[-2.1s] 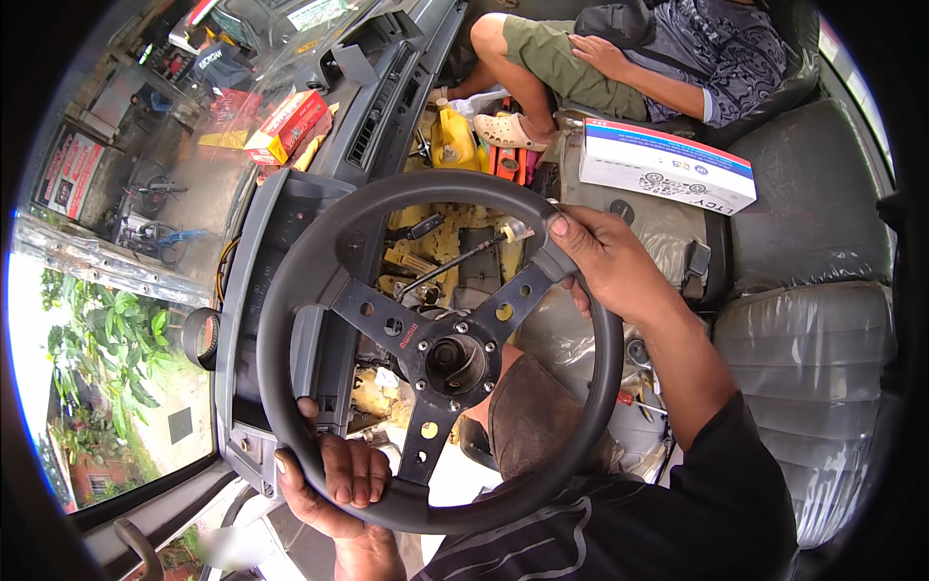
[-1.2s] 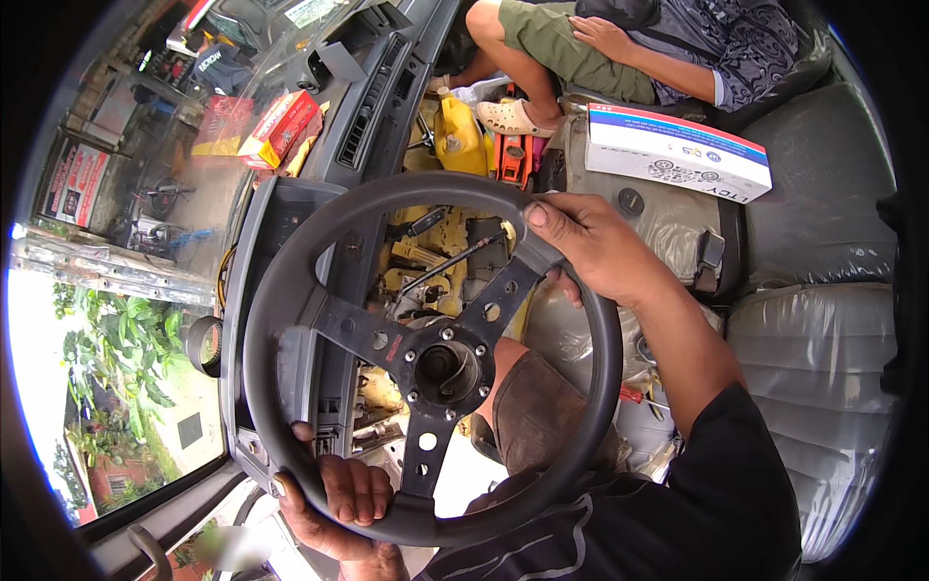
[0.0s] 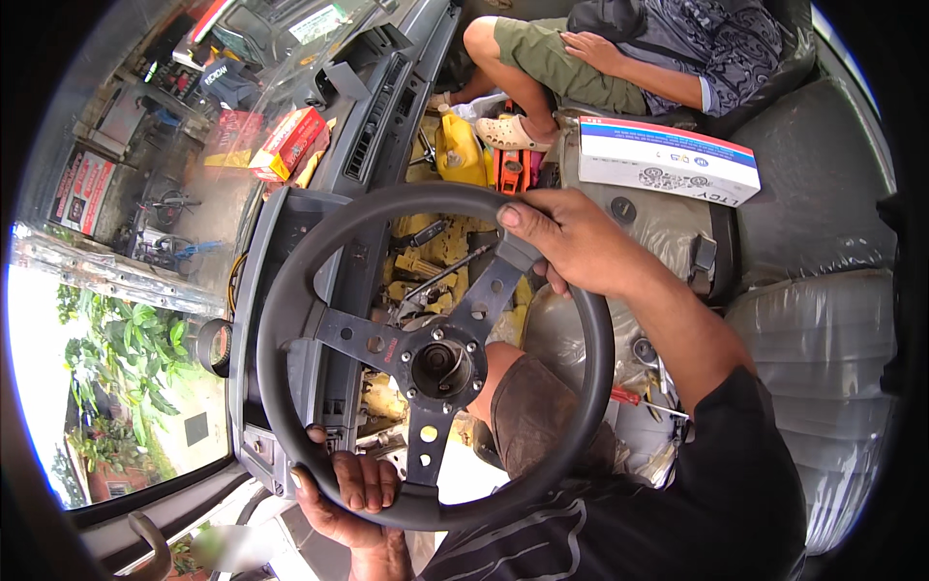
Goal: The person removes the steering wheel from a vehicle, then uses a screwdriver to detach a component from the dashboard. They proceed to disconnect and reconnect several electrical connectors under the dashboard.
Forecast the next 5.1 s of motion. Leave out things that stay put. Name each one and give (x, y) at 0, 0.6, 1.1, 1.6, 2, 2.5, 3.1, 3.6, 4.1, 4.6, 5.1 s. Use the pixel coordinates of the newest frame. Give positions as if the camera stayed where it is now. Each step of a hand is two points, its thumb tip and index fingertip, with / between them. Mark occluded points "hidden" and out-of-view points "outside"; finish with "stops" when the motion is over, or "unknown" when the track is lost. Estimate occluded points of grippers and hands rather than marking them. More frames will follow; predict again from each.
black three-spoke steering wheel: (438, 363) (439, 361) (437, 359) (439, 357) (440, 358) (439, 357) (462, 357) (648, 385) (612, 411) (675, 302) (674, 272)
left hand: (276, 462)/(308, 416) (322, 501)/(355, 473) (279, 414)/(299, 365) (288, 426)/(300, 380) (291, 424)/(300, 379) (304, 439)/(308, 390) (286, 443)/(300, 379) (580, 526)/(575, 478) (540, 522)/(541, 487) (464, 514)/(464, 498) (453, 514)/(450, 504)
right hand: (508, 210)/(512, 237) (454, 198)/(482, 225) (560, 259)/(556, 285) (545, 228)/(543, 256) (548, 235)/(542, 258) (544, 228)/(539, 257) (583, 217)/(570, 244) (704, 279)/(711, 269) (643, 327)/(657, 315) (713, 249)/(723, 254) (713, 228)/(732, 221)

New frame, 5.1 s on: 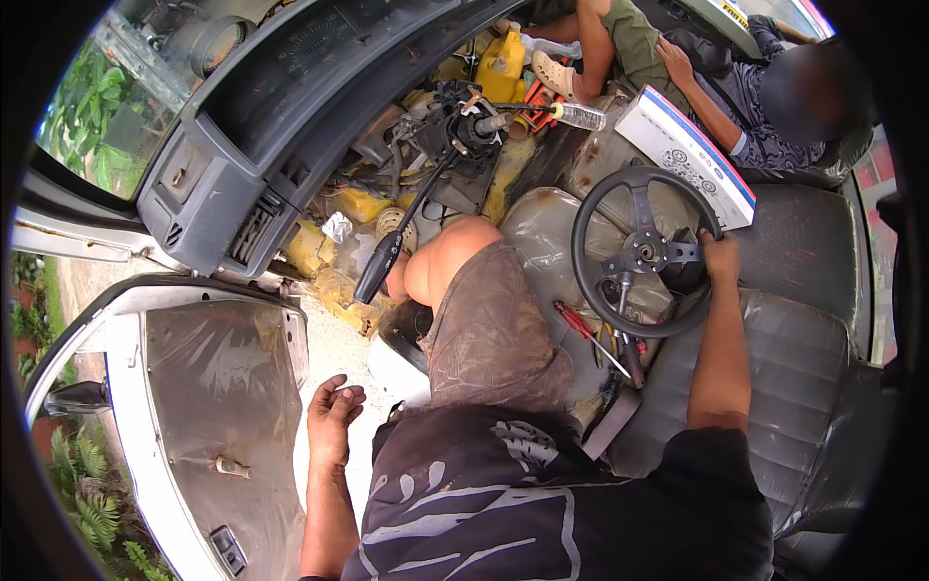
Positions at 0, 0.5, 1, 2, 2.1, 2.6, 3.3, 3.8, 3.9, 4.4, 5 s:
red-handled screwdriver: (589, 336) (589, 336) (589, 336) (589, 336) (589, 336) (589, 336) (565, 320) (688, 88) (670, 60) (586, 33) outside
left hand: (348, 389)/(344, 379) (360, 384)/(349, 367) (352, 417)/(340, 405) (352, 404)/(343, 401) (352, 407)/(343, 406) (357, 398)/(348, 394) (369, 417)/(360, 413) (347, 411)/(340, 409) (346, 400)/(337, 397) (358, 425)/(347, 418) (357, 410)/(350, 408)
right hand: (701, 230)/(715, 237) (546, 263)/(552, 242) (441, 327)/(444, 312) (440, 333)/(442, 322) (443, 332)/(445, 321) (491, 298)/(492, 293) (565, 334)/(569, 317) (708, 133)/(748, 102) (651, 107)/(703, 69) (542, 88)/(584, 28) (663, 61)/(590, 93)

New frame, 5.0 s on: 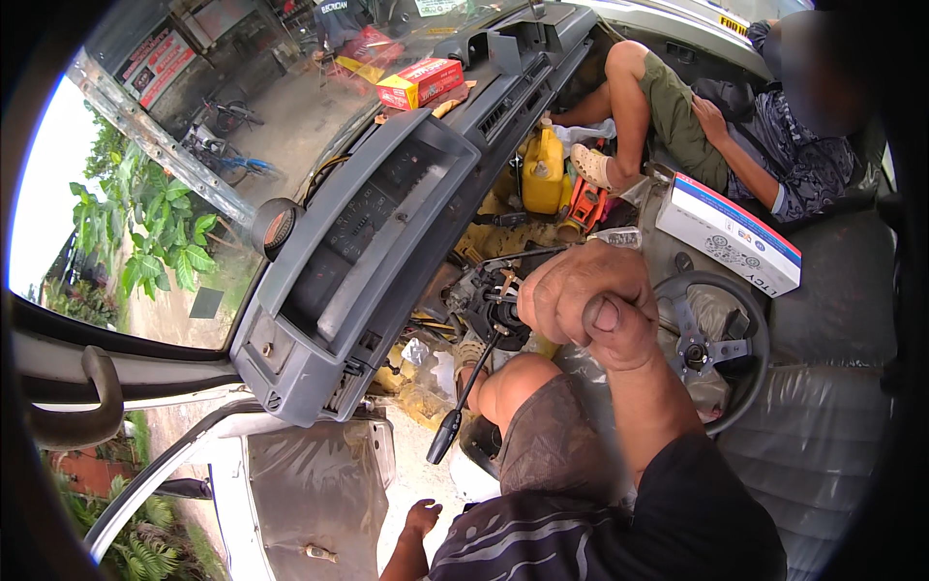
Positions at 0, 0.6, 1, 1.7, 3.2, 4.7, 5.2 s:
red-handled screwdriver: (544, 295) (557, 285) hidden hidden hidden (735, 358) (670, 341)
left hand: (440, 506)/(433, 504) (426, 493)/(417, 487) (421, 412)/(409, 376) (489, 300)/(494, 290) (495, 297)/(492, 276) (470, 340)/(459, 294) (438, 358)/(431, 327)
right hand: (627, 322)/(577, 335) (521, 258)/(556, 240) (557, 295)/(560, 268) (533, 320)/(537, 286) (544, 292)/(548, 253) (727, 327)/(686, 311) (639, 343)/(609, 330)

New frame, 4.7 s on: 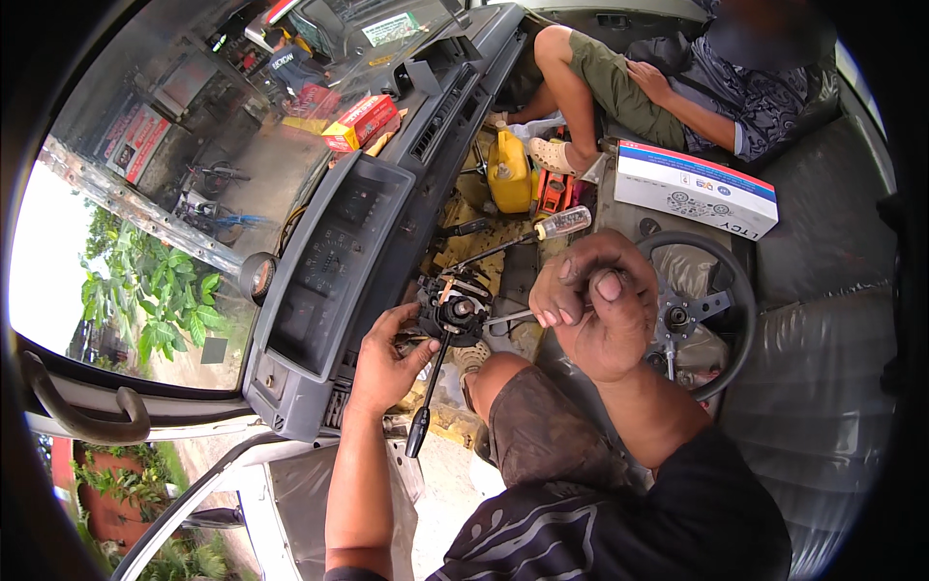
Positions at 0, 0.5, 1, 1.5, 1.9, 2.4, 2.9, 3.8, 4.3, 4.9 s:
red-handled screwdriver: (537, 312) (516, 315) (500, 307) (498, 314) (506, 312) (492, 336) (520, 316) (523, 319) (515, 314) (506, 333)
left hand: (434, 345)/(417, 305) (417, 366)/(406, 340) (434, 416)/(429, 405) (460, 447)/(452, 438) (467, 512)/(461, 510) (470, 527)/(472, 522) (474, 523)/(475, 522) (484, 531)/(483, 531) stops
right hand: (615, 283)/(571, 277) (546, 317)/(524, 311) (560, 325)/(526, 314) (527, 313)/(518, 240) (512, 280)/(553, 265) (515, 333)/(517, 298) (567, 314)/(557, 273) (565, 323)/(553, 270) (561, 317)/(557, 267) (562, 331)/(537, 292)

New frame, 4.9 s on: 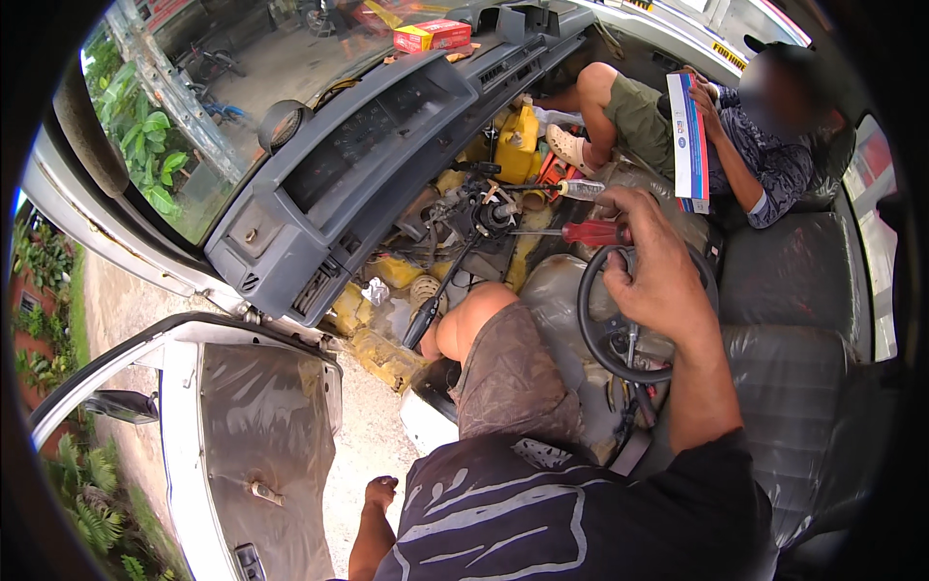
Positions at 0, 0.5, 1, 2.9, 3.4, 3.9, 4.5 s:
red-handled screwdriver: (566, 232) (583, 232) (598, 226) (558, 328) hidden hidden (624, 322)
black combination switch with stalk: (492, 214) (492, 214) (492, 214) (492, 214) (489, 218) (529, 205) (532, 229)
left hand: (398, 480)/(394, 478) (389, 489)/(386, 486) (388, 486)/(389, 483) (365, 432)/(356, 424) (449, 244)/(423, 220) (481, 214)/(460, 199) (482, 259)/(463, 211)
right hand: (613, 245)/(610, 203) (599, 235)/(614, 182) (610, 252)/(609, 204) (548, 324)/(546, 303) (515, 212)/(491, 216) (526, 212)/(511, 209) (532, 254)/(533, 233)

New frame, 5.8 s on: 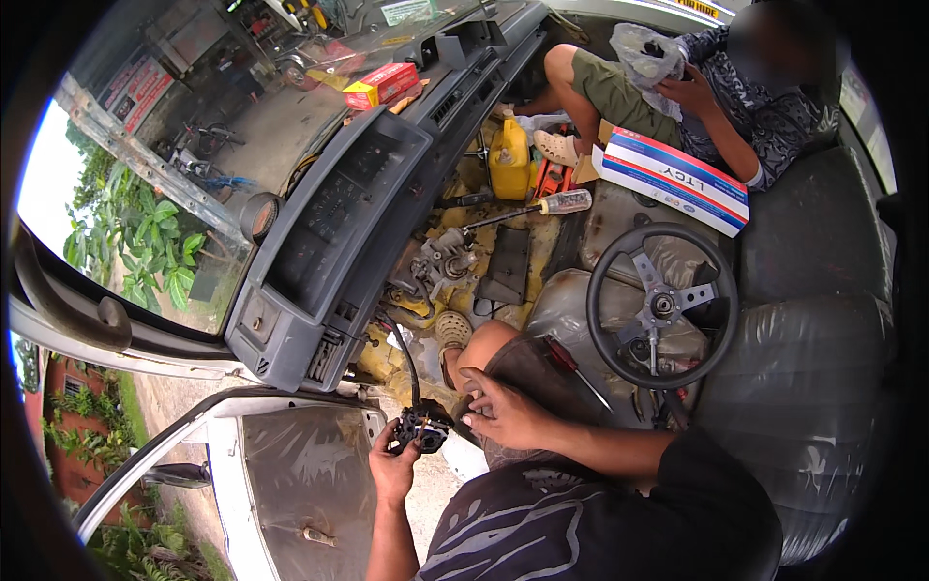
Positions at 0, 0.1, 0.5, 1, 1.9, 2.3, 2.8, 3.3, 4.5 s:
black combination switch with stalk: (422, 427) (416, 423) (405, 405) (400, 392) (400, 382) (383, 382) (397, 376) (409, 389) (433, 379)
left hand: (417, 443)/(399, 422) (410, 437)/(395, 417) (396, 414)/(385, 401) (391, 398)/(385, 389) (390, 384)/(387, 378) (370, 386)/(371, 378) (384, 379)/(382, 370) (397, 394)/(388, 382) (432, 402)/(427, 393)
right hand: (470, 418)/(470, 370) (491, 377)/(494, 337) (557, 361)/(554, 338) (556, 363)/(549, 344) (556, 368)/(552, 341) (556, 365)/(556, 341) (561, 363)/(562, 338) (565, 362)/(564, 337) (457, 360)/(434, 364)

